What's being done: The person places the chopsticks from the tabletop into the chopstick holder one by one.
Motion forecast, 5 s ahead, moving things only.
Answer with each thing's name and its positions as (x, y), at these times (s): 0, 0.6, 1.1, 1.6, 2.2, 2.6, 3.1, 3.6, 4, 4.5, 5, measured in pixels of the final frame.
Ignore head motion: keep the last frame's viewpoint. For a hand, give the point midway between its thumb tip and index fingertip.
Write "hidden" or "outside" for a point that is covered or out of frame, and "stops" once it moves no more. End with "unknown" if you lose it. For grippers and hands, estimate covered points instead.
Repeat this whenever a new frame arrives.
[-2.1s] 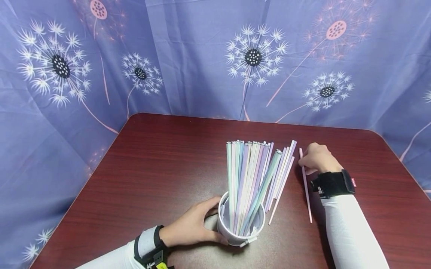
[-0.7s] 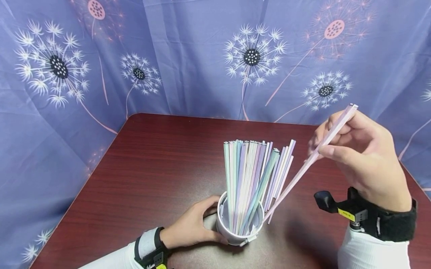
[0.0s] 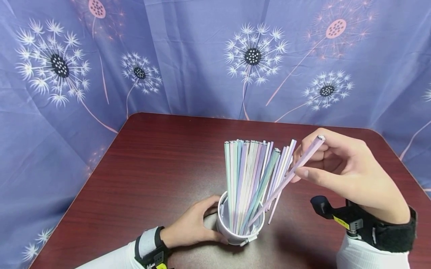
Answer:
pink chopstick: (288, 180) (262, 188) stops
pink chopstick: (281, 190) (281, 190) (281, 190) (281, 190) (281, 190) (280, 190) (308, 194) (310, 186) (300, 168) (285, 156) (299, 154)
right hand: (304, 164) (307, 160) (302, 140) (298, 145) (295, 166) (295, 166) (305, 166) (301, 160) (297, 139) (295, 129) (322, 132)

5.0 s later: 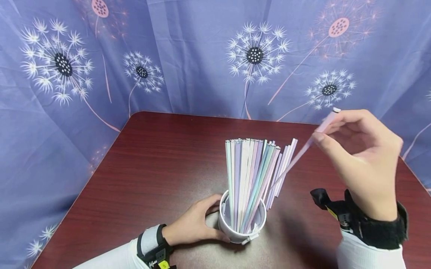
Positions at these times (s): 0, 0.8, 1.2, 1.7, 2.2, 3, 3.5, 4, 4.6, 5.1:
pink chopstick: (301, 152) (294, 178) (284, 188) (265, 188) stops
purple chopstick: (287, 168) (287, 168) (287, 168) (287, 168) (287, 168) (287, 168) (287, 168) (298, 173) stops
white chopstick: (285, 167) (285, 167) (285, 167) (285, 167) (285, 167) (285, 167) (285, 168) (295, 173) stops
right hand: (324, 131) (325, 158) (308, 164) (312, 155) (308, 129) (297, 151) (292, 159) (302, 162) (298, 161) (297, 157)

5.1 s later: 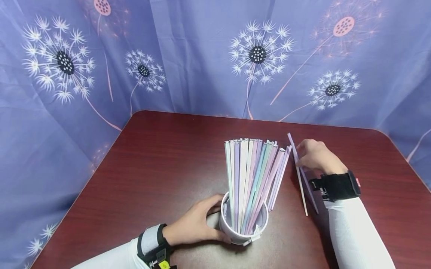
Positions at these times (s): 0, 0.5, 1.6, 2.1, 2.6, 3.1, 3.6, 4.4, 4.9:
purple chopstick: (303, 173) (307, 158) (297, 183) (272, 200) (275, 196) (269, 188) stops
white chopstick: (300, 180) (300, 180) (300, 180) (300, 180) (300, 180) (300, 180) (300, 180) (300, 179) (306, 190)
right hand: (300, 158) (305, 145) (308, 183) (278, 196) (291, 176) (285, 161) (307, 134) (298, 156) (300, 161)

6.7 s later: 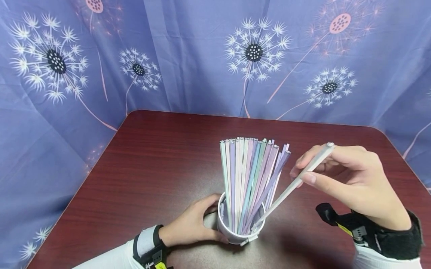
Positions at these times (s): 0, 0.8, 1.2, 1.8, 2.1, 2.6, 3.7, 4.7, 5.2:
white chopstick: (293, 186) (270, 191) stops
pink chopstick: hidden hidden (279, 178) (291, 184) (294, 188) (304, 198) (314, 164) (275, 201) (272, 194)
right hand: (308, 172) (305, 137) (289, 159) (294, 172) (294, 167) (297, 161) (321, 147) (312, 169) (307, 163)

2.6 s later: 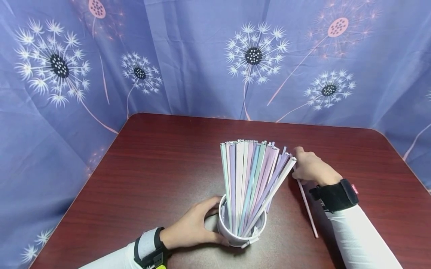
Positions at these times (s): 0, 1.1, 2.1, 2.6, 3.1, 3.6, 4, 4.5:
pink chopstick: (305, 200) (314, 165) (275, 202) (273, 196) stops
purple chopstick: hidden hidden hidden hidden hidden (277, 179) (285, 190) (307, 205)
right hand: (298, 163) (320, 148) (312, 170) (307, 164) (291, 157) (283, 176) (291, 168) (299, 177)

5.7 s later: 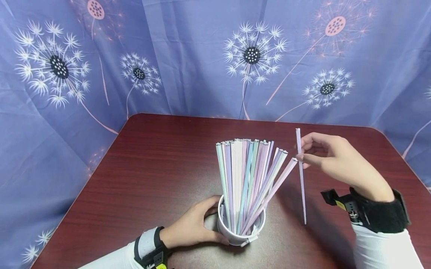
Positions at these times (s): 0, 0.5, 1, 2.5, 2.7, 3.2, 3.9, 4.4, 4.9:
purple chopstick: (302, 176) (314, 168) (273, 200) (265, 190) stops
purple chopstick: hidden hidden hidden (272, 183) (273, 184) (282, 201) (307, 201) (307, 182) (314, 175)
right hand: (301, 155) (334, 146) (309, 172) (277, 168) (276, 168) (289, 181) (291, 172) (301, 160) (328, 149)

